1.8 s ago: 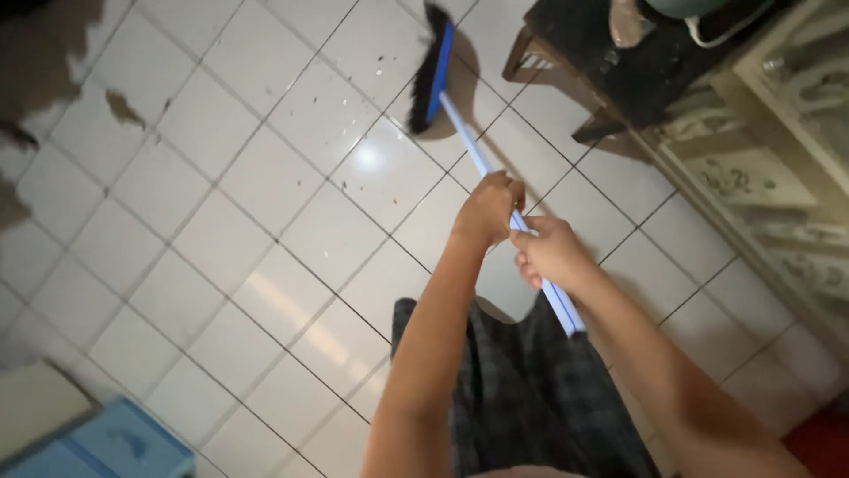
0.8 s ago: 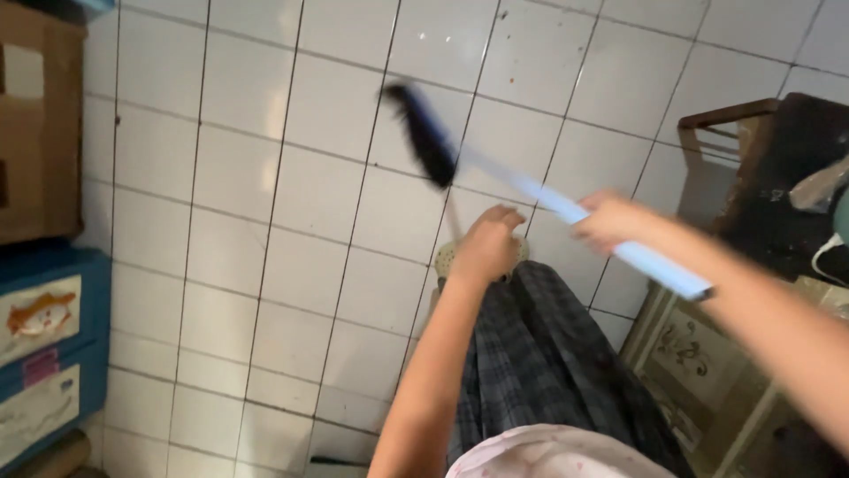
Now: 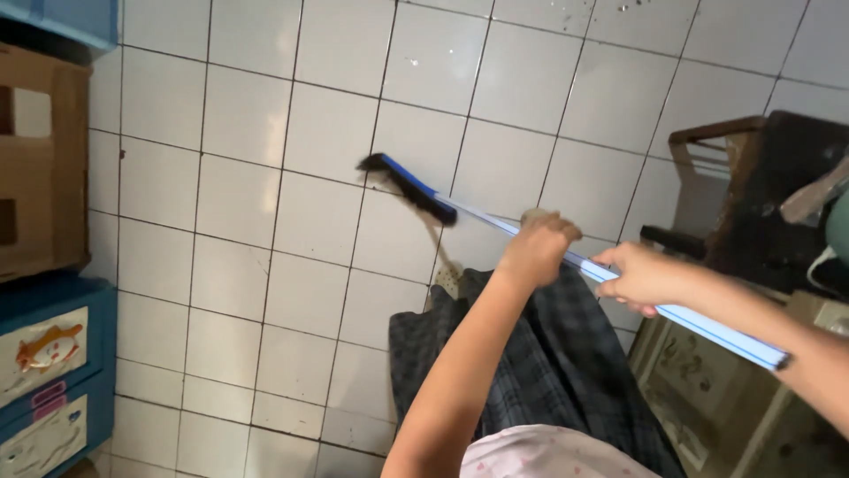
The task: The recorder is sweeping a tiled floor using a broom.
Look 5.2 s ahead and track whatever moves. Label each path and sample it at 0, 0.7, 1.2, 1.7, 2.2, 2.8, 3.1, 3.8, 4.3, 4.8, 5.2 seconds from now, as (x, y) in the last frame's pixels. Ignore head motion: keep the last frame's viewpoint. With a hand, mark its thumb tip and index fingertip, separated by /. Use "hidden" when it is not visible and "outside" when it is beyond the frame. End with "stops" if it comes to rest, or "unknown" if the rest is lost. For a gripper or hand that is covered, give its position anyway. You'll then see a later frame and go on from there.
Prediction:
blue broom with black bristles: (511, 230) (706, 6) (413, 206) (385, 123) (499, 18) (517, 73) outside (182, 196) outside outside outside
left hand: (555, 250)/(577, 235) (643, 143)/(675, 96) (446, 212)/(449, 198) (427, 185)/(416, 142) (451, 143)/(455, 85) (482, 147)/(481, 96) (487, 115)/(480, 58) (195, 188)/(180, 185) (231, 66)/(208, 14) (143, 16)/outside outside
right hand: (597, 292)/(587, 266) (743, 86)/(739, 77) (500, 223)/(506, 223) (449, 133)/(452, 139) (535, 85)/(540, 78) (596, 96)/(589, 99) (574, 33)/(582, 37) (222, 202)/(232, 203) (234, 11)/(240, 19) outside outside

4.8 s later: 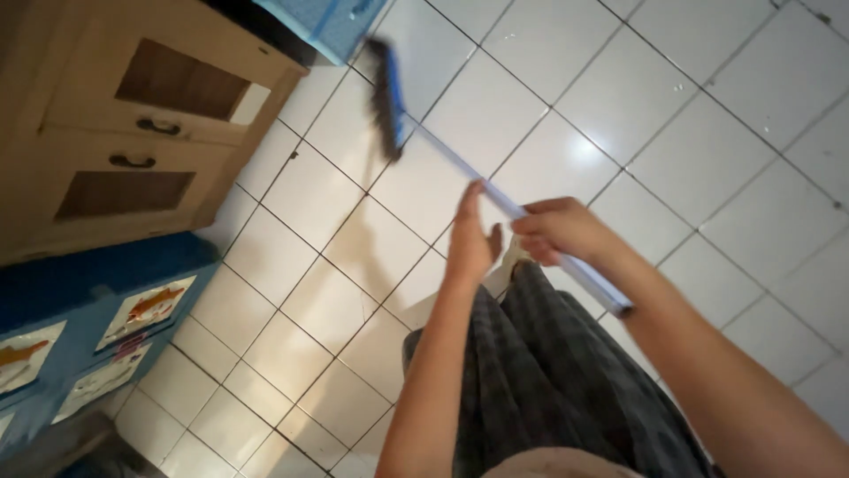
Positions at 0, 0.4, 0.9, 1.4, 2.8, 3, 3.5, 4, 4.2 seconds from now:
blue broom with black bristles: (467, 170) (475, 72) (649, 55) (701, 113) outside outside outside outside outside
left hand: (496, 227)/(481, 182) (481, 143)/(457, 99) (583, 122)/(585, 66) (609, 157)/(637, 93) (559, 56)/outside outside outside (688, 8)/outside outside
right hand: (518, 225)/(515, 222) (500, 90)/(508, 93) (691, 116)/(706, 134) (671, 194)/(692, 193) outside/(568, 12) outside outside outside outside

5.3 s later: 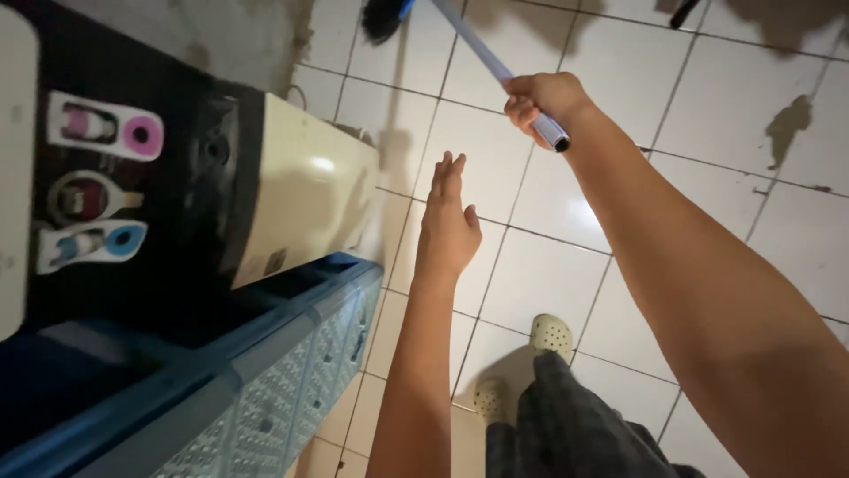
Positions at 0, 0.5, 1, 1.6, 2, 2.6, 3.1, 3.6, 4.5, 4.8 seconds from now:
blue broom with black bristles: (480, 50) (616, 108) (810, 294) (364, 149) (357, 160) (388, 107) (350, 79) (338, 82) (399, 150) (351, 115)
left hand: (469, 212)/(460, 158) (568, 210)/(577, 152) (658, 333)/(700, 280) (379, 171)/(404, 161) (383, 209)/(334, 162) (377, 212)/(331, 165) (377, 204)/(334, 155) (379, 202)/(334, 154) (382, 209)/(343, 159) (391, 213)/(358, 158)
right hand: (508, 87)/(508, 97) (642, 170)/(633, 180) (758, 391)/(756, 395) (388, 214)/(399, 233) (389, 232)/(379, 241) (397, 169)/(401, 184) (356, 122)/(363, 137) (354, 123)/(353, 136) (409, 218)/(410, 237) (386, 160)/(396, 178)

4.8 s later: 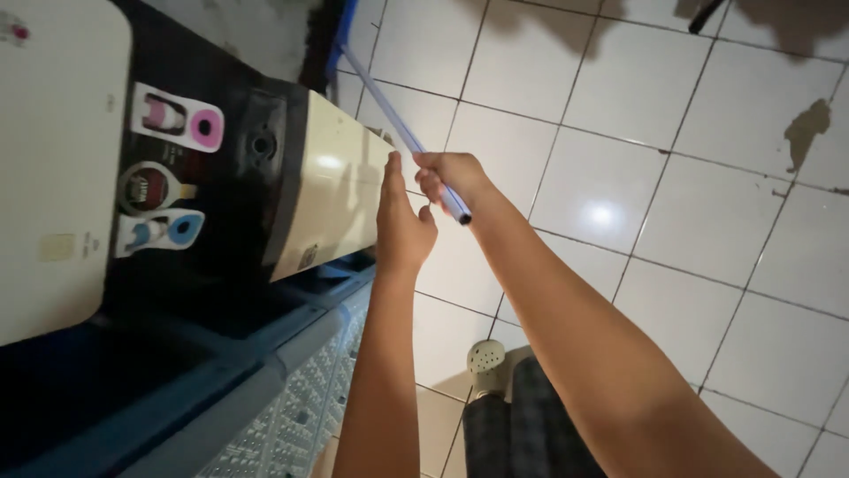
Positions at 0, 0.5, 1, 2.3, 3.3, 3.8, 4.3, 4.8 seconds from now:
blue broom with black bristles: (387, 110) (559, 224) (462, 163) (728, 326) outside outside outside outside
left hand: (423, 209)/(393, 154) (537, 251)/(545, 191) (486, 253)/(503, 210) (730, 417)/(755, 388) outside outside outside outside
right hand: (419, 157)/(429, 174) (574, 290)/(575, 319) (489, 264)/(484, 260) outside/(762, 434) outside outside outside outside

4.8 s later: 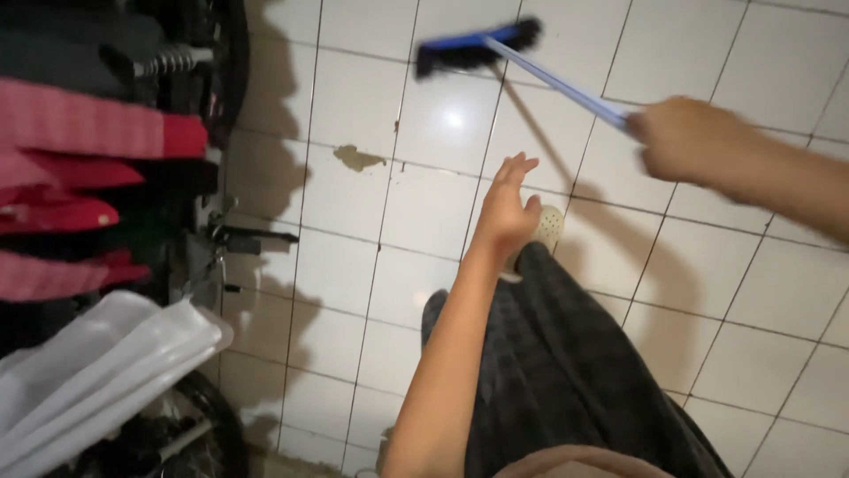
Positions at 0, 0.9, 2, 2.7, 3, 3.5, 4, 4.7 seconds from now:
blue broom with black bristles: (570, 92) (768, 67) outside outside outside outside outside outside
left hand: (534, 197)/(537, 159) (745, 165)/(762, 141) outside outside outside outside outside outside
right hand: (650, 152)/(630, 127) (745, 123)/(738, 149) outside outside outside outside outside outside

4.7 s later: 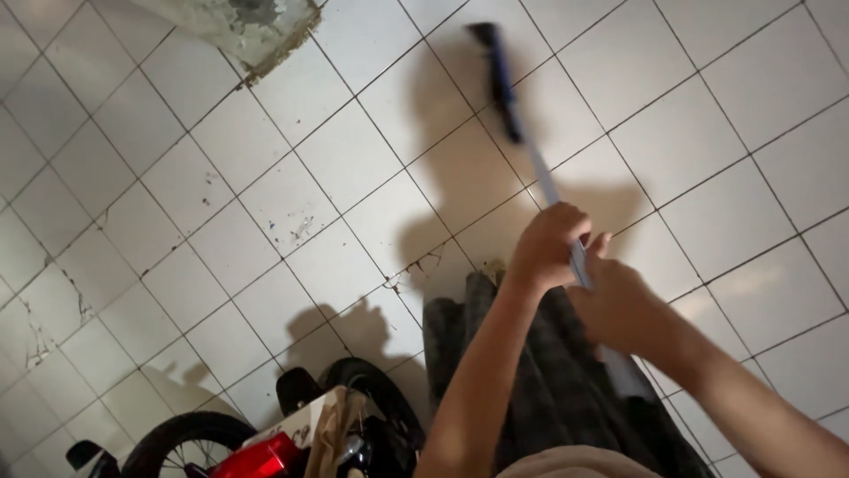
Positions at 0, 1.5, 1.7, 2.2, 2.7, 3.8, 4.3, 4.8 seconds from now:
blue broom with black bristles: (547, 183) outside outside (336, 47) (229, 91) outside outside outside
left hand: (600, 233)/(577, 243) (399, 115)/(394, 72) (374, 99)/(366, 59) (341, 113)/(331, 72) (308, 114)/(308, 109) (418, 10)/outside (441, 4)/outside outside
right hand: (568, 286)/(576, 287) (453, 60)/(464, 68) (441, 29)/(453, 28) (368, 127)/(378, 97) (297, 143)/(300, 128) outside outside outside

